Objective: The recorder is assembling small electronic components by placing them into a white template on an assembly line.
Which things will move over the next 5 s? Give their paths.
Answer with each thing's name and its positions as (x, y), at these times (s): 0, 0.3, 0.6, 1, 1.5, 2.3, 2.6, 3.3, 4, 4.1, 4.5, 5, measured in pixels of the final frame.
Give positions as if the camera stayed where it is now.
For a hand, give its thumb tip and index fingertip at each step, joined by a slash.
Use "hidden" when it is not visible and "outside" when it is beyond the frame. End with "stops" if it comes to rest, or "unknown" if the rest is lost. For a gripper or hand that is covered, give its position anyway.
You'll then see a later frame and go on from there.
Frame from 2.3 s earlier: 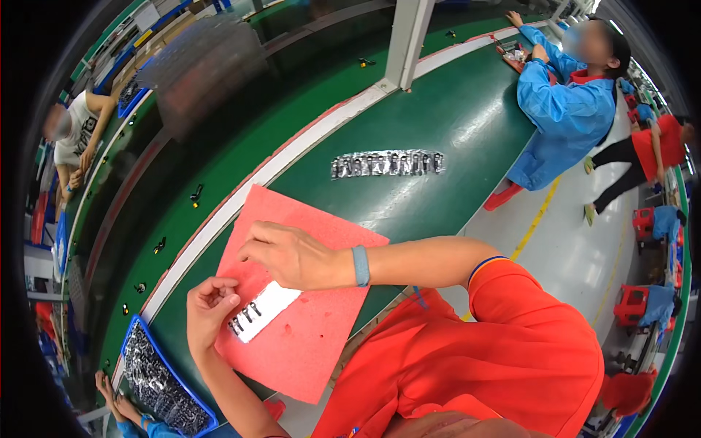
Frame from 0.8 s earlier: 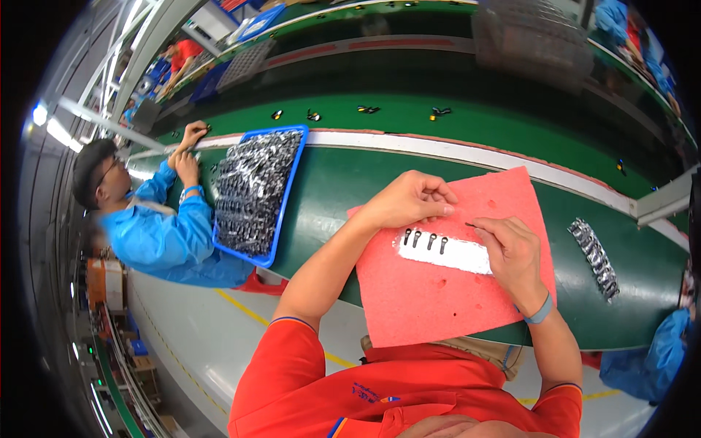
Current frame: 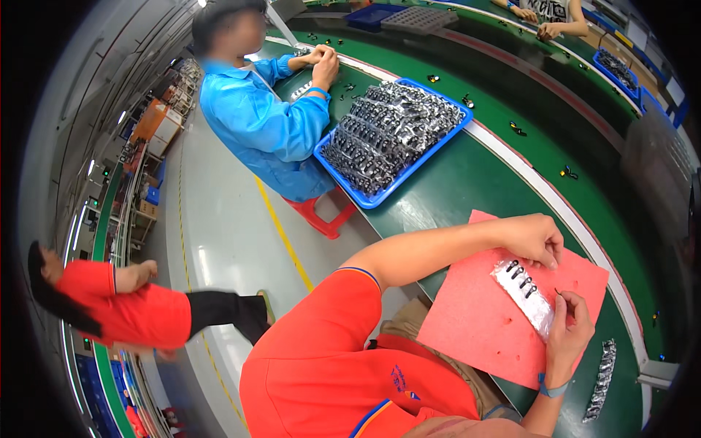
black earbud body with yellow tab: (655, 318) (655, 318) (655, 318) (655, 318) (655, 318) (655, 318) (655, 318) (655, 318) (641, 273) (638, 266) (621, 232) (562, 259)
small black earbud cover: (558, 291) (555, 292) (554, 293) (554, 294) (568, 295) (563, 294) (565, 294) (569, 291) (595, 297) (599, 298) (613, 301) (578, 283)
left hand: (549, 269)/(551, 264) (549, 270)/(551, 264) (549, 271)/(552, 264) (548, 271)/(550, 267) (549, 271)/(551, 265) (550, 270)/(552, 265) (552, 265)/(554, 261) (544, 247)/(547, 244) (630, 260)/(628, 244) (630, 259)/(627, 244) (622, 240)/(622, 235) (566, 268)/(572, 259)
right hand: (562, 302)/(563, 299) (560, 301)/(561, 299) (558, 303)/(560, 300) (558, 303)/(560, 301) (573, 304)/(575, 302) (568, 303)/(570, 303) (568, 303)/(569, 305) (574, 301)/(577, 294) (599, 310)/(607, 311) (601, 312)/(610, 312) (608, 309)/(614, 306) (579, 295)/(575, 293)

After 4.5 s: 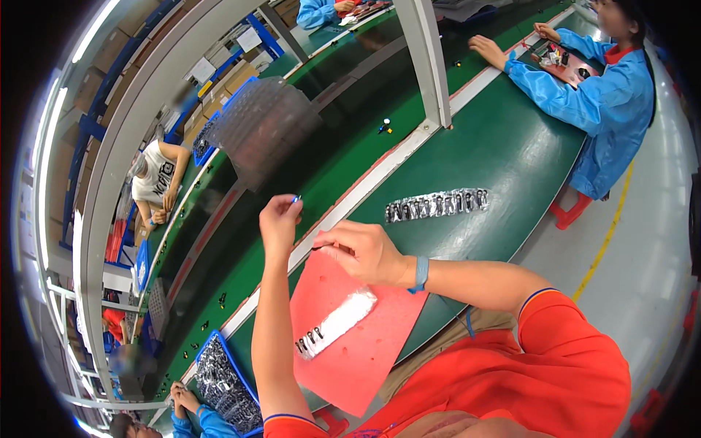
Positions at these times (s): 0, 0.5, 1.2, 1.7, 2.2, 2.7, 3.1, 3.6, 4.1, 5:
black earbud body with yellow tab: (296, 199) (292, 285) (299, 290) (300, 292) (302, 288) (300, 290) (299, 295) (295, 290) (302, 290) (306, 287)
small black earbud cover: (317, 247) (316, 277) (329, 278) (329, 279) hidden hidden hidden hidden hidden hidden
left hand: (298, 203)/(296, 200) (311, 283)/(306, 274) (327, 285)/(320, 275) (329, 285)/(321, 276) (327, 286)/(321, 276) (325, 289)/(319, 278) (328, 291)/(320, 275) (320, 287)/(306, 269) (325, 290)/(313, 274) (325, 287)/(319, 275)
right hand: (327, 250)/(322, 245) (325, 276)/(327, 276) (336, 276)/(340, 278) (337, 276)/(341, 277) (336, 276)/(340, 276) (331, 282)/(330, 278) (332, 286)/(332, 282) (333, 286)/(321, 268) (331, 276)/(323, 265) (332, 271)/(327, 267)

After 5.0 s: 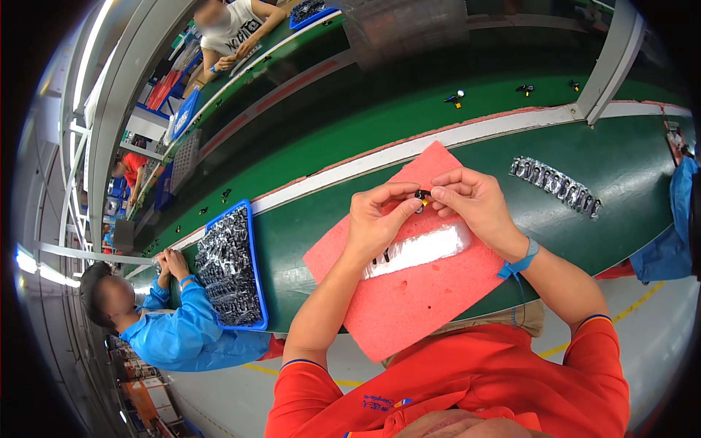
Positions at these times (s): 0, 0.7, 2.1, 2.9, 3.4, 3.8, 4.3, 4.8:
black earbud body with yellow tab: (422, 196) (420, 198) (324, 152) stops
black earbud body with yellow tab: (526, 89) (526, 89) (526, 89) (526, 89) (526, 89) (526, 89) (526, 89) (487, 116)
small black earbud cover: hidden hidden hidden (394, 251) (389, 250) (388, 225) (394, 216) (401, 207)
left hand: (417, 204)/(416, 188) (420, 207)/(419, 199) (378, 257)/(370, 250) (378, 261)/(367, 255) (379, 262)/(369, 254) (372, 260)/(366, 252) (435, 106)/(427, 103) (444, 107)/(433, 106)
right hand: (438, 191)/(431, 184) (437, 204)/(436, 196) (409, 256)/(396, 254) (409, 248)/(407, 243) (398, 261)/(397, 250) (404, 230)/(405, 226) (410, 212)/(408, 205) (417, 211)/(410, 206)

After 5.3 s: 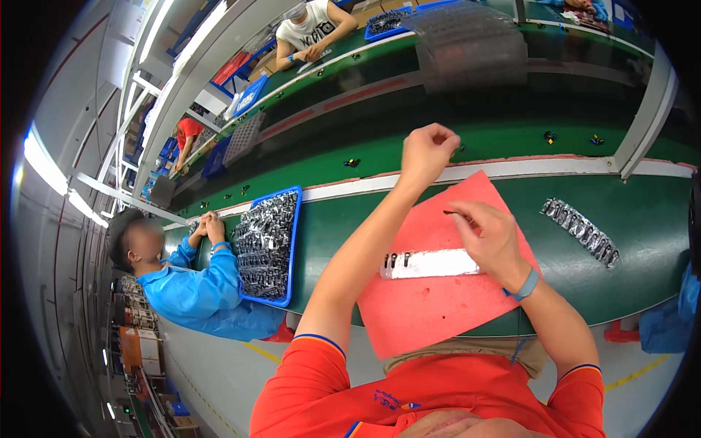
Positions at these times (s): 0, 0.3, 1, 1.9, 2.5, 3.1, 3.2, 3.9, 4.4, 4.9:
black earbud body with yellow tab: (456, 184) (433, 200) (444, 212) (442, 215) (448, 213) (447, 212) (446, 211) (423, 169) (412, 149) (396, 150)
small black earbud cover: (448, 212) (457, 200) (453, 215) hidden hidden hidden hidden hidden hidden hidden
left hand: (454, 140)/(451, 141) (435, 208)/(433, 196) (447, 222)/(447, 208) (447, 224)/(449, 211) (442, 223)/(445, 214) (441, 220)/(444, 210) (441, 219)/(444, 210) (439, 220)/(443, 208) (412, 153)/(410, 145) (401, 266)/(394, 259)
right hand: (459, 216)/(455, 207) (466, 205)/(464, 201) (458, 215)/(454, 210) (458, 218)/(456, 216) (457, 222)/(455, 221) (456, 221)/(453, 214) (456, 219)/(454, 208) (453, 217)/(451, 209) (446, 236)/(445, 229) (438, 255)/(435, 249)

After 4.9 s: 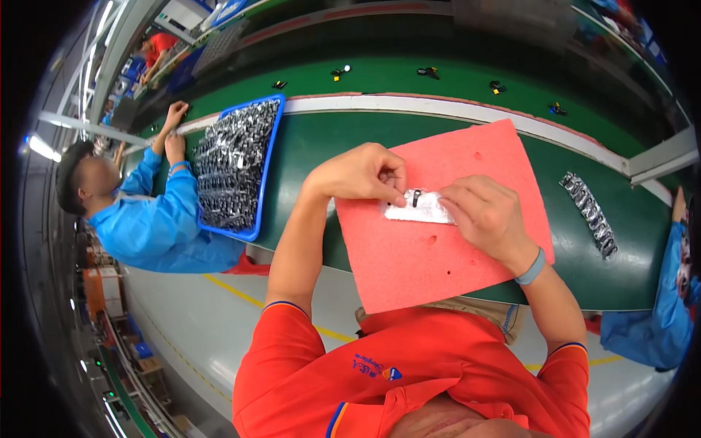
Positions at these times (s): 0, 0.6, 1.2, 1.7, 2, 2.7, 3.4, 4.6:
black earbud body with blue light: (558, 108) (558, 108) (558, 108) (525, 98) (492, 135) (479, 162) (474, 160) (482, 162)
small black earbud cover: (416, 197) (446, 188) (473, 180) (490, 163) (488, 148) (485, 152) (479, 165) hidden
left hand: (402, 206)/(394, 196) (393, 202)/(387, 192) (506, 99)/(510, 95) (507, 91)/(519, 73) (467, 132)/(473, 108) (473, 174)/(477, 154) (466, 173)/(472, 154) (466, 167)/(473, 159)
right hand: (450, 200)/(450, 193) (420, 202)/(423, 199) (474, 185)/(470, 179) (490, 168)/(488, 160) (491, 158)/(486, 152) (492, 162)/(486, 154) (486, 171)/(481, 171) (484, 174)/(482, 170)

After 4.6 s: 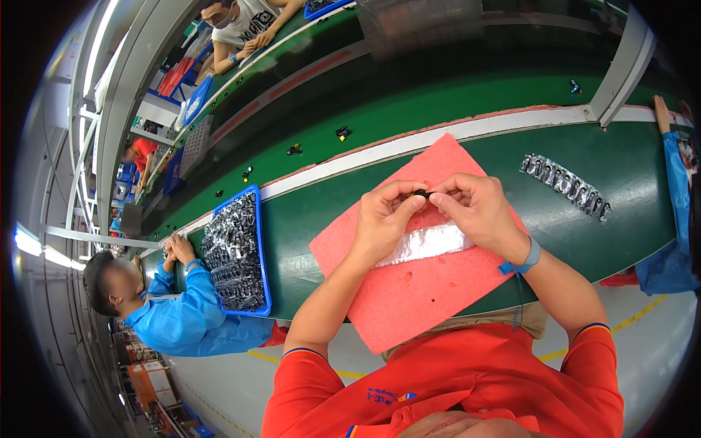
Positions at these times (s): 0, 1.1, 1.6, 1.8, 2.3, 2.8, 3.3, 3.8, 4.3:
black earbud body with blue light: (421, 194) (419, 194) (425, 192) (418, 185) (373, 121) (359, 131) stops
left hand: (420, 199)/(425, 188) (427, 204)/(426, 180) (420, 200)/(423, 182) (411, 192)/(414, 177) (375, 125)/(369, 115) (360, 244)/(356, 236) (352, 250)/(341, 242) (341, 246)/(347, 237) (353, 252)/(346, 242)
right hand: (436, 199)/(435, 195) (439, 186)/(436, 182) (437, 189)/(434, 180) (431, 192)/(432, 183) (432, 197)/(434, 189) (439, 201)/(440, 193) (362, 259)/(364, 253) (358, 260)/(363, 254) (366, 252)/(365, 243)

